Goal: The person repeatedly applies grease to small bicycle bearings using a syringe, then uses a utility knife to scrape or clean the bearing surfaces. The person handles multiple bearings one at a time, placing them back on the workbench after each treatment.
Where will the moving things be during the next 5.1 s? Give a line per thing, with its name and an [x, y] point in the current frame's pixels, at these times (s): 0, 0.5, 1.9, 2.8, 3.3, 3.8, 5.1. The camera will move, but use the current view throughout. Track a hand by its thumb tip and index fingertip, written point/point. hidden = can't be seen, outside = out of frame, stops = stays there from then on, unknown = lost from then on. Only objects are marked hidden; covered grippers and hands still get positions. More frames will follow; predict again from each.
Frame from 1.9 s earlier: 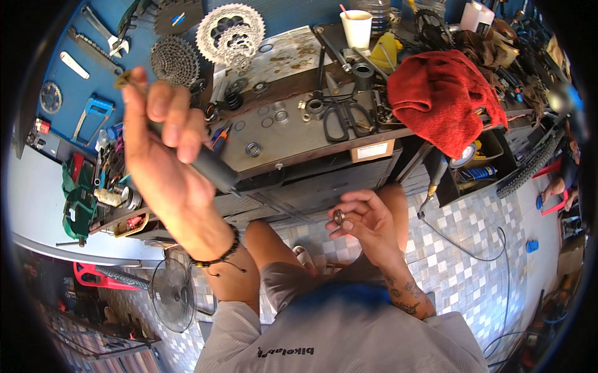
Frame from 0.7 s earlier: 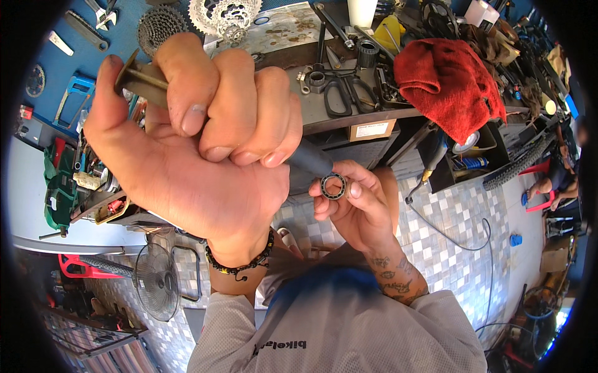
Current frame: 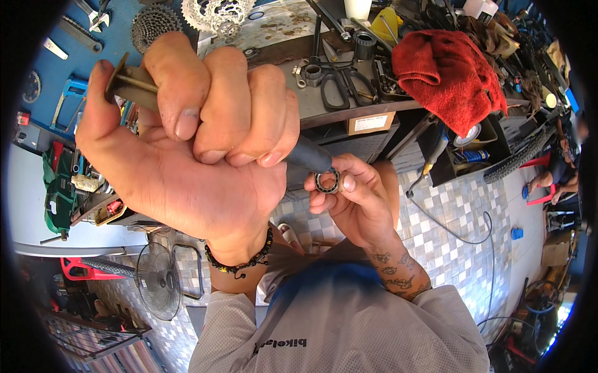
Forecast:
small steel ball bearing: [327, 180] [326, 180] [328, 184] [330, 176] [333, 175] [335, 173] [336, 167]
right hand: [344, 179]/[325, 160] [343, 177]/[325, 159] [345, 181]/[325, 163] [348, 178]/[328, 157] [350, 179]/[330, 157] [350, 176]/[330, 155] [350, 172]/[331, 145]

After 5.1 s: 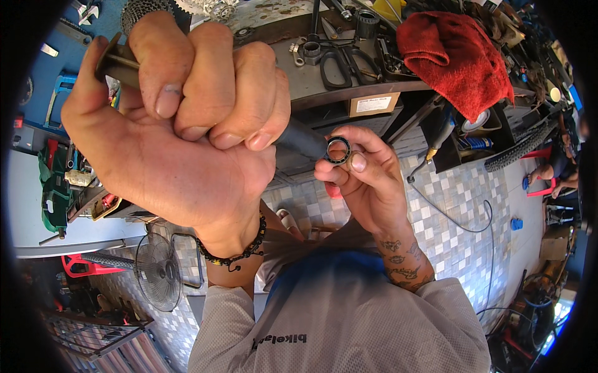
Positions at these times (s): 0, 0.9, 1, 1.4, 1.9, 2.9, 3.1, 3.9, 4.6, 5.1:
grease syringe: [222, 105] [225, 107] [225, 107] [227, 107] [231, 105] [233, 105] [234, 104] [316, 56] [352, 41] [352, 41]
small steel ball bearing: [338, 150] [339, 148] [339, 149] [340, 148] [343, 149] [344, 150] [344, 150] [423, 160] [236, 188] [212, 187]
thin bearing seal ring: hidden hidden hidden hidden hidden hidden hidden [216, 76] [216, 76] [230, 72]
left hand: [103, 63]/[151, 120] [120, 42]/[148, 111] [121, 52]/[145, 115] [124, 34]/[153, 108] [135, 17]/[159, 100] [136, 31]/[157, 111] [140, 33]/[162, 111] [356, 73]/[391, 46] [222, 196]/[235, 187] [198, 196]/[214, 190]
right hand: [354, 155]/[332, 126] [347, 168]/[343, 131] [346, 169]/[343, 132] [344, 173]/[345, 132] [344, 175]/[348, 131] [338, 176]/[349, 131] [337, 176]/[347, 132] [414, 176]/[435, 141] [245, 149]/[227, 123] [234, 78]/[237, 64]

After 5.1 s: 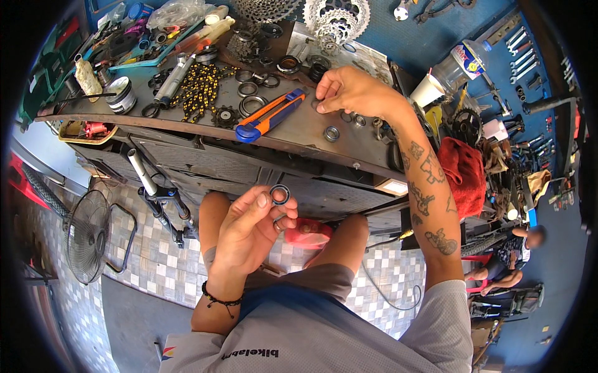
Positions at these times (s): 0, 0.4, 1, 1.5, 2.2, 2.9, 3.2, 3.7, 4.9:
small steel ball bearing: [279, 195] [291, 165] [319, 179] [327, 190] [329, 189] [337, 200] [336, 199] [344, 187] [328, 138]
thin bearing seal ring: [318, 103] [307, 154] [323, 176] [323, 188] [325, 187] [333, 200] [332, 198] [341, 187] [327, 138]
left hand: [260, 196]/[276, 199] [269, 172]/[286, 169] [299, 184]/[311, 180] [300, 192]/[314, 191] [315, 198]/[315, 189] [325, 196]/[324, 193] [330, 203]/[329, 194] [316, 188]/[322, 184] [286, 214]/[293, 215]
right hand: [319, 110]/[324, 99] [324, 154]/[323, 143] [333, 192]/[337, 171] [324, 204]/[325, 177] [335, 193]/[334, 186] [340, 198]/[341, 195] [337, 196]/[340, 198] [352, 184]/[350, 179] [342, 139]/[328, 126]

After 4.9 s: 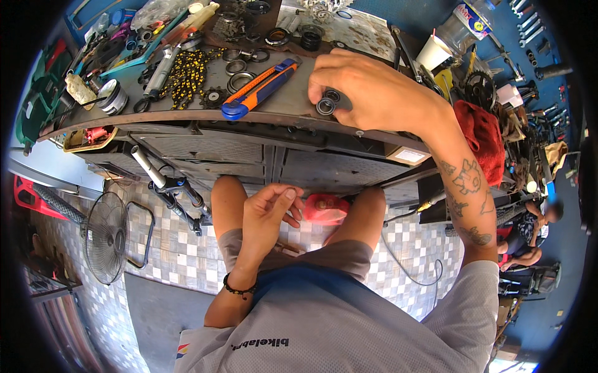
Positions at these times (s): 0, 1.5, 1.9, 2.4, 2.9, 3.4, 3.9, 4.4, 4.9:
grease syringe: [426, 108] [426, 108] [426, 108] [394, 59] [348, 8] [329, 39] [406, 148] [412, 156] [415, 155]
small steel ball bearing: [325, 106] [321, 66] stops
small steel ball bearing: hidden [355, 77] [427, 57] [418, 238] [411, 213] [393, 194] stops
small steel ball bearing: [332, 95] [320, 71] stops
left hand: [292, 192]/[300, 192] [300, 194]/[308, 196] [364, 186]/[376, 160] [446, 127]/[444, 113] outside outside [487, 88]/[444, 157] [493, 108]/[445, 166] [495, 114]/[449, 166]
right hand: [342, 107]/[325, 94] [355, 78]/[358, 70] [441, 74]/[441, 66] [421, 242]/[422, 239] [415, 222]/[413, 215] [395, 206]/[400, 183] [401, 205]/[394, 182] [402, 206]/[396, 183] [403, 206]/[399, 182]

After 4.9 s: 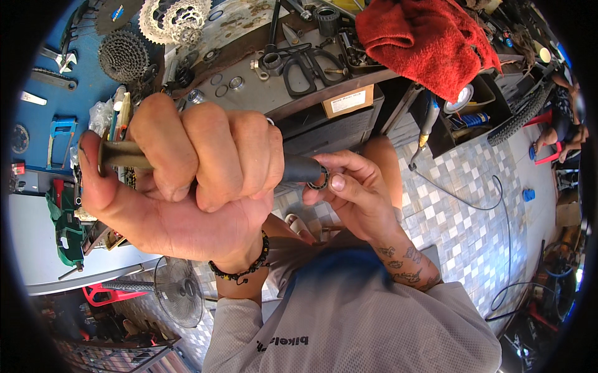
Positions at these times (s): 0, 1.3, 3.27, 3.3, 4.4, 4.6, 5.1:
grease syringe: [217, 163] [208, 160] [209, 173] [209, 174] [212, 169] stops
small steel ball bearing: [318, 177] [318, 177] [325, 174] [325, 175] [324, 167] stops
left hand: [87, 162]/[172, 196] [91, 151]/[164, 188] [102, 162]/[164, 203] [102, 162]/[164, 203] [107, 157]/[165, 200] [106, 158]/[164, 200] [107, 164]/[168, 204]
right hand: [334, 181]/[315, 156] [335, 181]/[315, 157] [338, 181]/[324, 155] [338, 181]/[324, 155] [332, 185]/[330, 150] [330, 187]/[329, 151] [329, 192]/[333, 153]

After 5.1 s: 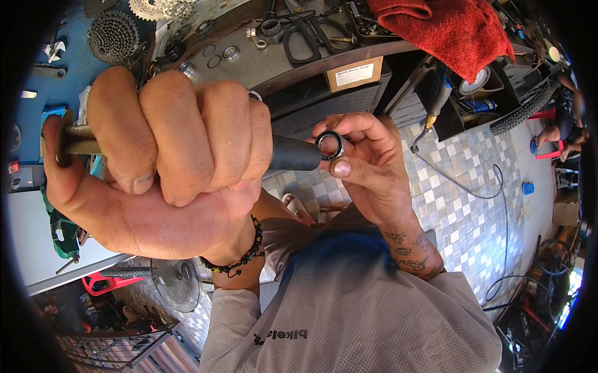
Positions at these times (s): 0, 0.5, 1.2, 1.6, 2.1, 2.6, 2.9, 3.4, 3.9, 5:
grease syringe: [196, 148] [201, 147] [205, 144] [190, 149] [238, 194] [217, 210] [206, 217] [206, 215] [200, 202] [198, 198]
small steel ball bearing: [329, 145] [330, 146] [331, 146] [330, 148] [283, 162] [219, 170] [204, 176] [199, 170] [179, 148] [178, 148]
thin bearing seal ring: [208, 50] [208, 50] [208, 50] [208, 50] [208, 50] [208, 50] [208, 50] [130, 97] [75, 197] [119, 188]
left hand: [58, 146]/[135, 191] [62, 143]/[136, 189] [61, 138]/[138, 188] [46, 143]/[100, 166] [248, 159]/[273, 163] [198, 175]/[219, 175] [184, 181]/[204, 180] [177, 176]/[201, 173] [163, 165]/[183, 156] [171, 161]/[186, 143]
right hand: [334, 172]/[339, 128] [333, 173]/[341, 129] [331, 174]/[341, 128] [331, 176]/[341, 130] [292, 179]/[287, 133] [226, 77]/[218, 59] [224, 49]/[236, 30] [228, 52]/[234, 37] [184, 101]/[180, 95] [194, 152]/[179, 133]

